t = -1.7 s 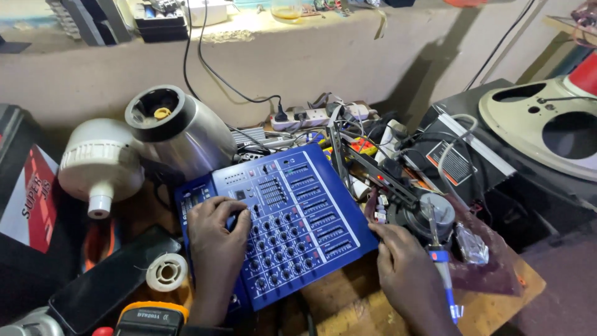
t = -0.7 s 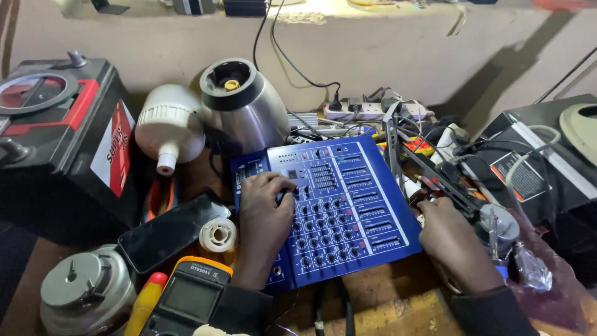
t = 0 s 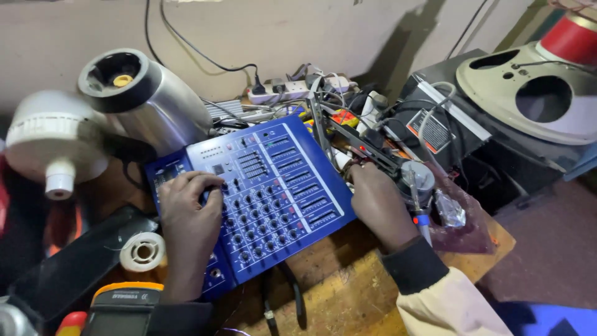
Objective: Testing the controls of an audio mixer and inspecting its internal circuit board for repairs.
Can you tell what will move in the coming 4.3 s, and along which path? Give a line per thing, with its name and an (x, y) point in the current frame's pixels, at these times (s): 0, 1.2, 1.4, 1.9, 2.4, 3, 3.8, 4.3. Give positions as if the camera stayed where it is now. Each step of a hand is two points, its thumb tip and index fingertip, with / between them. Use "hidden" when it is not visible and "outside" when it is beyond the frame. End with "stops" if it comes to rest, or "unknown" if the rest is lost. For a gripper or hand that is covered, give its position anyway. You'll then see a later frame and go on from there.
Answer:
left hand: (216, 193)/(225, 186) (199, 199)/(214, 182) (198, 197)/(214, 181) (198, 195)/(212, 180) (197, 197)/(213, 182) (199, 194)/(214, 185) (207, 218)/(221, 215) (215, 214)/(220, 208)
right hand: (362, 184)/(355, 184) (222, 207)/(212, 200) (224, 209)/(211, 201) (220, 209)/(213, 200) (222, 209)/(206, 200) (228, 211)/(213, 214) (224, 215)/(226, 207) (236, 206)/(223, 200)

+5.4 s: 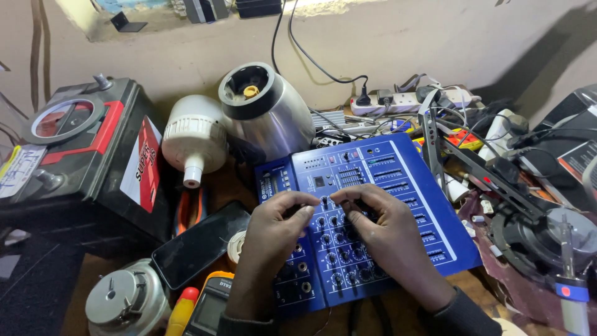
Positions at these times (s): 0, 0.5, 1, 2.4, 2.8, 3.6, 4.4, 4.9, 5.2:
black metal slide rail: (489, 178) (489, 178) (489, 178) (489, 178) (489, 178) (489, 178) (489, 178) (489, 178) (489, 122)
left hand: (314, 208)/(322, 205) (330, 216)/(332, 216) (328, 221)/(325, 220) (391, 276)/(428, 232) (392, 274)/(423, 234) (381, 276)/(423, 247) (381, 207)/(410, 231) (397, 230)/(409, 233) (394, 227)/(410, 237)
right hand: (347, 209)/(332, 200) (347, 214)/(331, 202) (363, 213)/(342, 196) (474, 223)/(469, 212) (478, 225)/(472, 217) (474, 246)/(471, 247) (397, 260)/(381, 234) (483, 177)/(487, 160) (514, 162)/(505, 143)

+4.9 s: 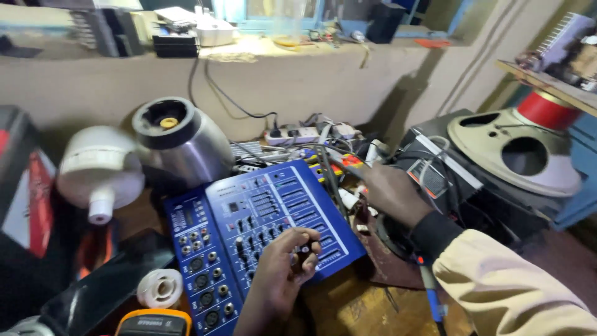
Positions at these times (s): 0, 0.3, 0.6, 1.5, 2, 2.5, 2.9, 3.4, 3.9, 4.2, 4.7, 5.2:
black metal slide rail: (349, 167) (362, 149) (365, 156) (355, 158) (325, 153) (330, 162) stops
right hand: (366, 190)/(367, 178) (380, 176)/(374, 164) (373, 174)/(374, 154) (380, 160)/(365, 147) (350, 158)/(336, 147) (362, 219)/(366, 212) (359, 216)/(364, 195) (362, 207)/(362, 197) (357, 218)/(363, 194) (358, 214)/(360, 205) (372, 231)/(358, 211) (355, 239)/(348, 220)

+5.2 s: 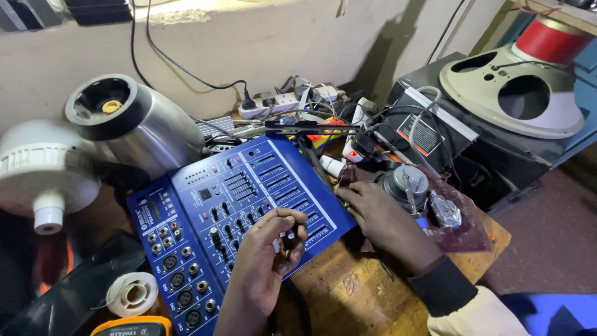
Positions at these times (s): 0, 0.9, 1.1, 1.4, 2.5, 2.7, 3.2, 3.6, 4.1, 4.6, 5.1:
red fader cap: hidden hidden hidden hidden hidden hidden (303, 237) (299, 240) (269, 236) (256, 233) (247, 233)
bunch of small white and grey knob caps: (285, 240) (284, 241) (283, 239) (288, 240) (305, 241) (306, 242) (298, 248) (294, 252) (264, 248) (251, 249) (243, 249)
white bulb socket: (332, 166) (332, 166) (332, 166) (332, 166) (332, 166) (332, 166) (334, 167) (351, 147) (316, 167) (331, 169) (333, 168)
left hand: (293, 222)/(304, 221) (293, 221)/(304, 221) (293, 222)/(305, 222) (308, 214)/(331, 240) (290, 208)/(325, 231) (291, 207)/(327, 231) (297, 212)/(321, 231) (295, 216)/(319, 232) (273, 216)/(288, 222) (252, 205)/(274, 221) (244, 208)/(269, 221)
right hand: (343, 210)/(335, 190) (357, 213)/(352, 202) (363, 206)/(357, 191) (328, 229)/(316, 209) (359, 218)/(346, 204) (358, 216)/(345, 203) (340, 181)/(336, 163) (351, 154)/(356, 137) (317, 175)/(322, 159) (337, 178)/(330, 161) (329, 181)/(329, 162)

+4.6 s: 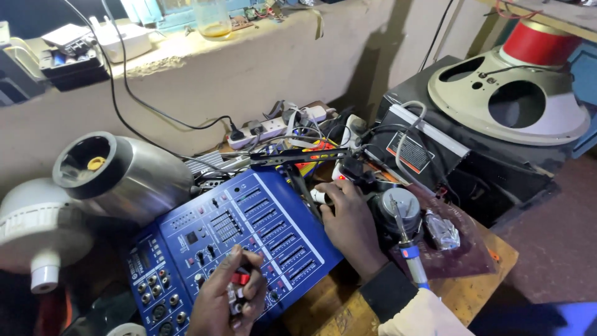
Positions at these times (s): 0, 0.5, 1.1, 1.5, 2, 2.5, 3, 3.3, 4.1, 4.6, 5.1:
red fader cap: (240, 278) (234, 276) (239, 272) (225, 270) (223, 273) (220, 274) (219, 278) (217, 278) (187, 281) (250, 210) (267, 197)
bunch of small white and grey knob caps: (235, 295) (230, 293) (232, 288) (221, 288) (225, 287) (223, 287) (223, 291) (222, 291) (206, 289) (189, 291) (168, 298)
black metal slide rail: (298, 156) (298, 156) (298, 156) (298, 156) (269, 144) (203, 159) (213, 159) stops
grey metal slide rail: (299, 185) (301, 185) (311, 176) (304, 176) (267, 174) (234, 173) (202, 172) stops
white bulb socket: (320, 196) (323, 194) (330, 195) (319, 193) hidden hidden hidden hidden (303, 200) stops
left hand: (236, 248)/(258, 263) (230, 250)/(255, 261) (226, 252)/(255, 255) (226, 255)/(241, 251) (227, 255)/(242, 253) (225, 256)/(241, 254) (228, 255)/(240, 256) (225, 256)/(239, 257) (192, 259)/(215, 252) (185, 256)/(202, 257) (163, 259)/(174, 262)
right hand: (325, 207)/(317, 189) (318, 209)/(318, 189) (325, 198)/(321, 186) (319, 193)/(310, 184) (295, 146)/(280, 139) (243, 145)/(222, 133) (305, 173)/(296, 142) (263, 159)/(230, 143) (204, 275)/(199, 268) (261, 207)/(254, 200) (274, 199)/(271, 192)

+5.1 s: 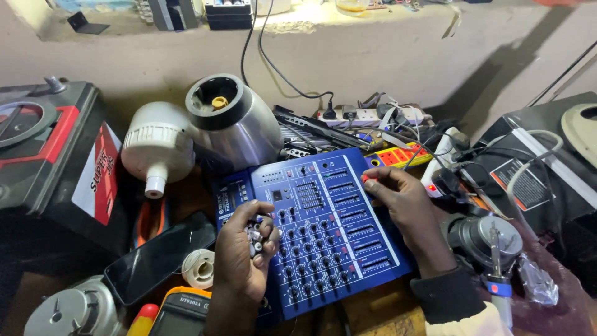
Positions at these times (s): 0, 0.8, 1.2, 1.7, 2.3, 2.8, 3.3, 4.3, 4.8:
red fader cap: (365, 177) (339, 159) (335, 164) stops
bunch of small white and grey knob caps: (256, 237) (259, 233) (261, 233) (268, 231) (273, 223) (261, 224) (241, 225) (247, 225) (247, 224)
small grey knob cap: hidden hidden hidden hidden (309, 269) (311, 273) (306, 257) (298, 224) (293, 221)
left hand: (260, 201)/(268, 208) (262, 203)/(269, 206) (262, 203)/(270, 206) (266, 198)/(282, 205) (262, 200)/(279, 187) (249, 198)/(268, 184) (225, 200)/(243, 191) (232, 200)/(250, 188) (233, 200)/(251, 189)
right hand: (368, 182)/(364, 175) (342, 164)/(339, 160) (340, 168)/(335, 161) (365, 165)/(352, 152) (326, 226)/(308, 228) (318, 283)/(299, 271) (319, 267)/(311, 280) (306, 233)/(293, 227) (301, 232)/(286, 223)

